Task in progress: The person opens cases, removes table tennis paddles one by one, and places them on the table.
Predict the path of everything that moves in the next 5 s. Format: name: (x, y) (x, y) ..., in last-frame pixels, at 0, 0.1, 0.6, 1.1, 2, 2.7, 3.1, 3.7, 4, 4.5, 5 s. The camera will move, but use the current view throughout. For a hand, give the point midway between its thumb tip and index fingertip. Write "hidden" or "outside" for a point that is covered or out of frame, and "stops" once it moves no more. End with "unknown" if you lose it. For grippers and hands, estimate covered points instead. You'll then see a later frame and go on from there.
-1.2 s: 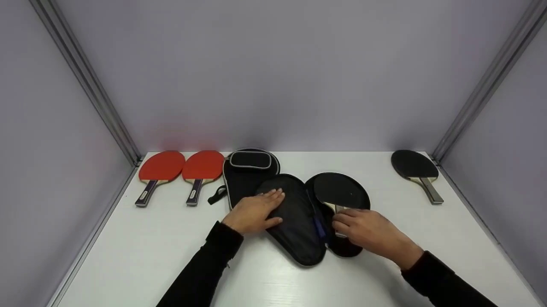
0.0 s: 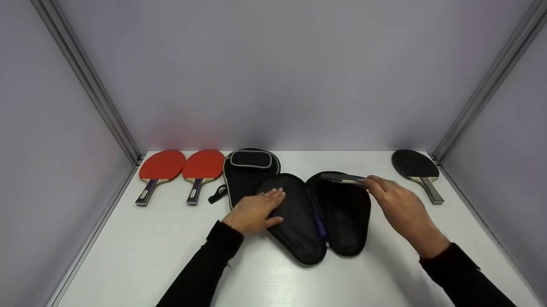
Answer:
black table tennis paddle: (346, 178) (348, 177) (364, 171) (376, 171) stops
blue paddle case with black lining: (315, 217) (315, 217) (315, 216) (315, 216) (315, 215) (315, 216) (315, 216) (314, 215) (313, 213) (310, 210) (306, 209)
right hand: (368, 185) (371, 183) (384, 178) (388, 180) (384, 187) (382, 196) (377, 194) (358, 210) (358, 212) (353, 213) (346, 213)

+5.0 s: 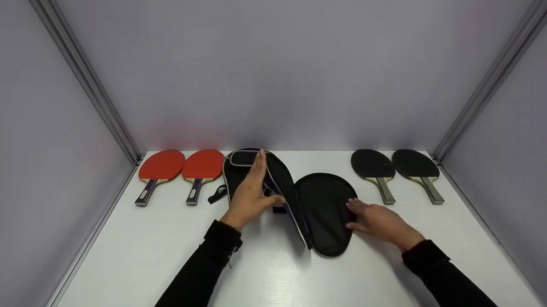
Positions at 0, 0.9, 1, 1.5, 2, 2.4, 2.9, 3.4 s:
blue paddle case with black lining: (306, 210) (309, 209) (309, 210) (316, 212) (315, 218) (315, 219) (316, 213) (319, 194)
left hand: (275, 175) (290, 176) (290, 180) (297, 185) (301, 191) (302, 192) (302, 192) (297, 195)
right hand: (347, 214) (340, 215) (340, 215) (341, 215) (353, 209) (327, 230) (315, 243) (319, 221)

